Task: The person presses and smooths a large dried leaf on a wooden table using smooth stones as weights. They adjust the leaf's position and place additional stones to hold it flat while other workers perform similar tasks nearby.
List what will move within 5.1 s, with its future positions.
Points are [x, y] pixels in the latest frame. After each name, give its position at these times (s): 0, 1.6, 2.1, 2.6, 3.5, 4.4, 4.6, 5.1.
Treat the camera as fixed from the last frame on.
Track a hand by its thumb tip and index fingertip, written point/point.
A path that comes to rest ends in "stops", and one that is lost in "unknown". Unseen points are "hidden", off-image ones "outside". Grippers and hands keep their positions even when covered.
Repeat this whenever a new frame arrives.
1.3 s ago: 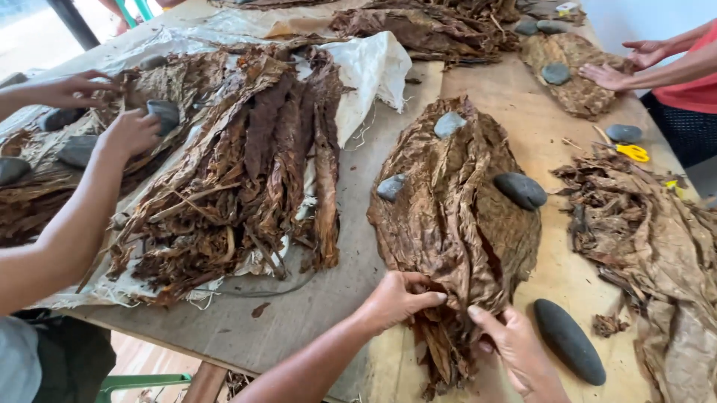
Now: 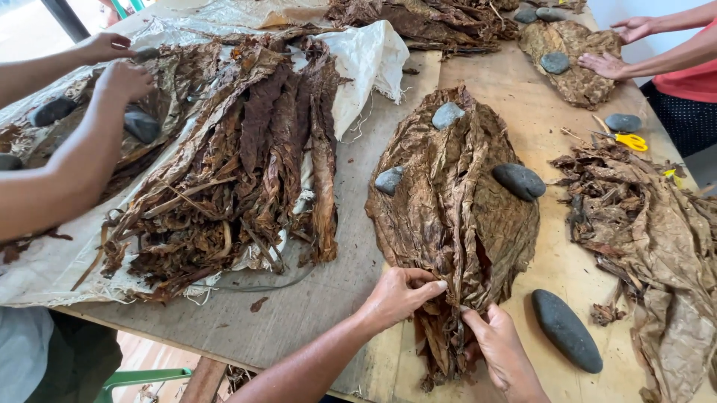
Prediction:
large dried tobacco leaf: [454, 213] [465, 205] [474, 199] [473, 198] [462, 213] [459, 215] [460, 215] [456, 210]
left hand: [444, 283]/[437, 282] [443, 307]/[467, 297] [441, 304]/[464, 294] [444, 303]/[465, 293] [409, 193]/[397, 197] [368, 191]/[366, 184] [362, 194]/[363, 184] [381, 194]/[376, 180]
right hand: [460, 306]/[457, 296] [571, 316]/[560, 310] unknown

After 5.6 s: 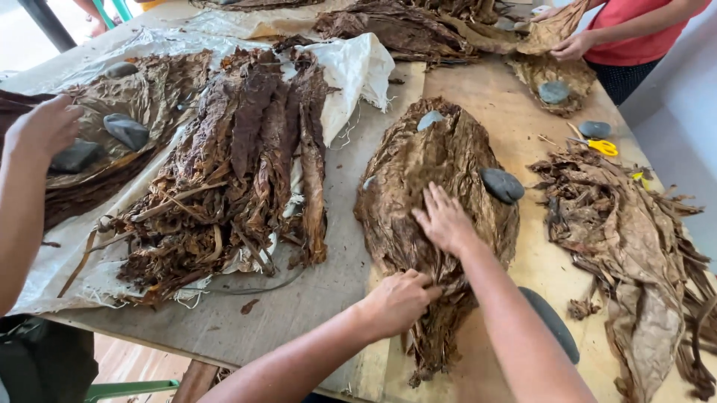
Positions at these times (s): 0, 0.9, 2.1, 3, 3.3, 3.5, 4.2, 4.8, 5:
long dark stone: [551, 325] [551, 325] [551, 325] [551, 325] [551, 325] [536, 305] [509, 241] [518, 244] [529, 247]
left hand: [416, 299]/[434, 291] [386, 179]/[377, 176] [450, 255]/[449, 247] [434, 298]/[446, 300] [463, 283]/[466, 272] [470, 276]/[478, 254] [468, 291]/[475, 258] stops
right hand: [415, 206]/[427, 182] [486, 203]/[490, 203] [512, 235]/[518, 241] [504, 266]/[510, 248] [498, 271]/[510, 256] [519, 319]/[538, 282] [491, 231]/[504, 219] [514, 231]/[521, 231] [538, 233]/[537, 236]

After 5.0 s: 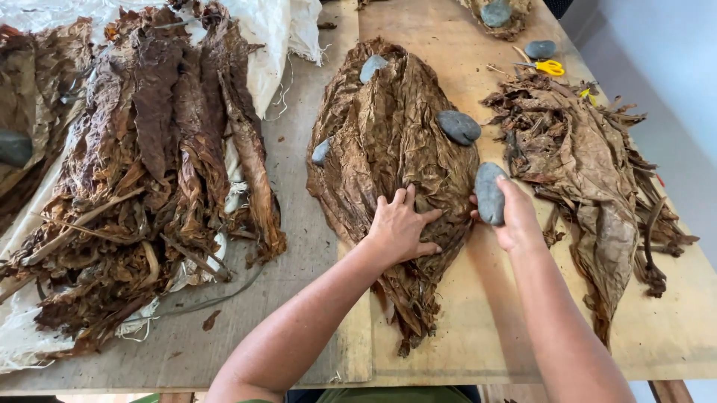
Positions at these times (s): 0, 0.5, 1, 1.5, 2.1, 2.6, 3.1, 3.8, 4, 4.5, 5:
large dried tobacco leaf: [392, 162] [389, 163] [378, 164] [390, 161] [385, 179] [379, 182] [399, 173] [381, 178] stops
long dark stone: [490, 194] [446, 189] [434, 198] [456, 203] stops
flat gray stone: [320, 152] [320, 152] [320, 152] [315, 157] [311, 118] [398, 124] [324, 154] [401, 128] [405, 136] stops
left hand: [436, 251]/[435, 216] [434, 254]/[434, 220] [397, 191]/[394, 175] [342, 186]/[316, 180] [340, 190]/[326, 176] [314, 175]/[310, 176] [305, 180]/[301, 180] [327, 149]/[321, 154] [348, 144]/[330, 154] [321, 136]/[319, 144] [309, 154]/[297, 160]
right hand: [496, 176]/[496, 178] [443, 212]/[447, 175] [413, 175]/[412, 149] [319, 167]/[314, 149] [302, 119]/[307, 110] [410, 106]/[400, 117] [323, 170]/[321, 138] [426, 114]/[404, 120] [427, 125]/[405, 129] [424, 126]/[401, 130] [420, 123]/[402, 129]

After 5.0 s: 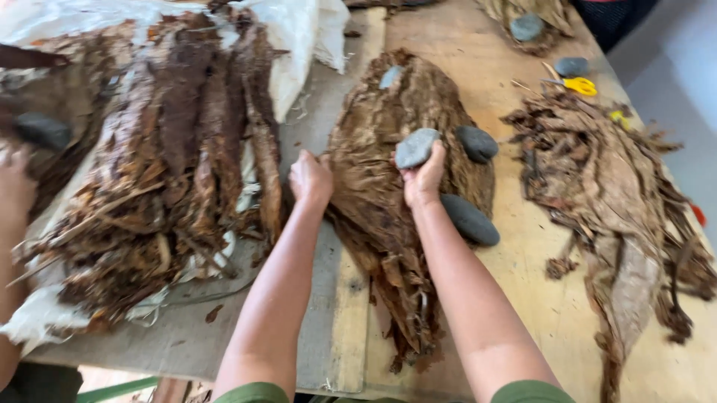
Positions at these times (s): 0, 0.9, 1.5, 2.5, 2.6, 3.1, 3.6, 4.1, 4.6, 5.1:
large dried tobacco leaf: [398, 185] [396, 191] [405, 195] [406, 172] [405, 168] [405, 173] [396, 163] [412, 154] [416, 180] [414, 185]
flat gray stone: [416, 148] [411, 141] [350, 180] stops
pale blue-gray stone: [391, 77] [391, 77] [391, 77] [391, 77] [391, 77] [406, 74] [421, 72] [495, 96] [510, 102] [510, 102]
dark oval stone: [476, 143] [476, 143] [476, 143] [476, 143] [476, 143] [476, 143] [476, 143] [476, 143] [474, 142] [488, 131]
left hand: [324, 158]/[313, 162] [331, 205]/[323, 205] [319, 192]/[310, 190] [380, 150]/[366, 121] [386, 116]/[360, 80] [397, 101]/[386, 108] [395, 87]/[388, 99] [409, 36]/[407, 44] [415, 76]/[394, 49] [377, 108]/[367, 110]
right hand: [436, 134]/[419, 139] [424, 128]/[410, 136] [362, 154]/[356, 142] [416, 74]/[424, 58] [417, 68]/[418, 47] [410, 79]/[402, 70] [419, 78]/[429, 58] [486, 89]/[496, 78] [469, 129]/[471, 117] [484, 152]/[490, 122]

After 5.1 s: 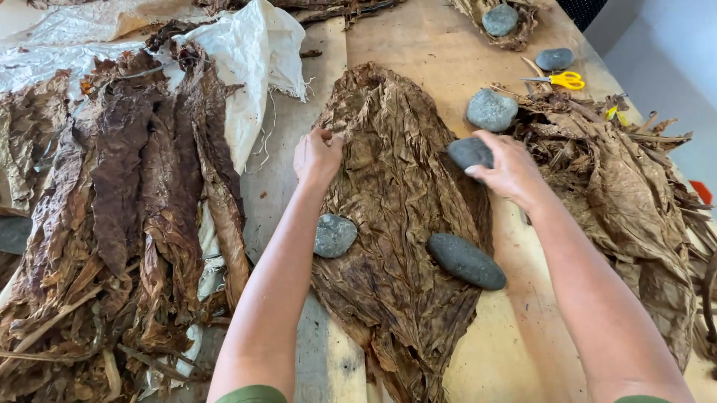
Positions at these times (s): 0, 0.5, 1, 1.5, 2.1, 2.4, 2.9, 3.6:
dark oval stone: [470, 154] [523, 177] stops
left hand: [343, 140]/[334, 142] [335, 138]/[333, 138] [307, 138]/[305, 144] [317, 158]/[308, 177] [288, 173]/[279, 174] [302, 172]/[286, 186] [411, 229]/[396, 195] [480, 288]/[467, 234]
right hand: [469, 178]/[471, 142] [434, 143]/[439, 150] [461, 142]/[468, 147] [466, 161]/[470, 164] [476, 170]/[484, 173] [476, 192]/[482, 201] [486, 212]/[489, 215] [486, 207]/[487, 214]

